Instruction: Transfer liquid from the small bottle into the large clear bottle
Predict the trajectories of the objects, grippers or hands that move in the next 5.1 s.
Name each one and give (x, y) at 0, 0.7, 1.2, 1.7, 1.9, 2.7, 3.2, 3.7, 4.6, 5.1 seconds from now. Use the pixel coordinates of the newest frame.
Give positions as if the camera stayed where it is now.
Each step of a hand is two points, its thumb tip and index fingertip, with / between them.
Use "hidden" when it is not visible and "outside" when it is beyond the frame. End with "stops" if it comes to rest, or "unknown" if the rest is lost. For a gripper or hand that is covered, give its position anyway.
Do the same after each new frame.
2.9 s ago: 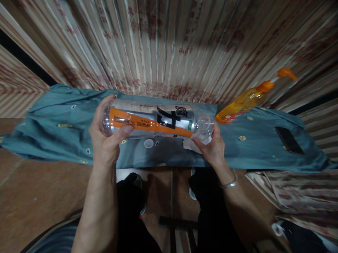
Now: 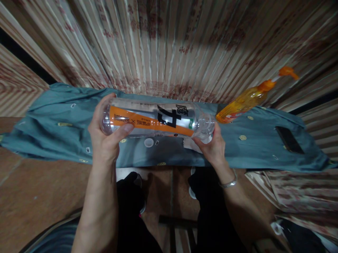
left hand: (132, 129)/(113, 96) (133, 130)/(114, 96) (132, 128)/(114, 96) (132, 128)/(114, 96) (134, 131)/(114, 97) (131, 127)/(114, 97) (130, 125)/(114, 98) (133, 128)/(114, 97) (130, 126)/(109, 98) (128, 126)/(109, 103)

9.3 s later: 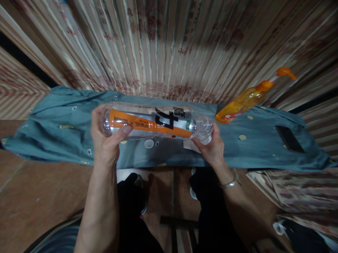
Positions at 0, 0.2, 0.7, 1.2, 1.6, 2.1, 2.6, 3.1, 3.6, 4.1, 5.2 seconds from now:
left hand: (129, 127)/(111, 108) (128, 127)/(111, 108) (130, 130)/(110, 108) (129, 127)/(111, 107) (128, 127)/(111, 108) (127, 127)/(110, 108) (125, 127)/(109, 108) (126, 130)/(111, 105) (129, 131)/(113, 107) (130, 133)/(112, 109) (128, 134)/(111, 110)

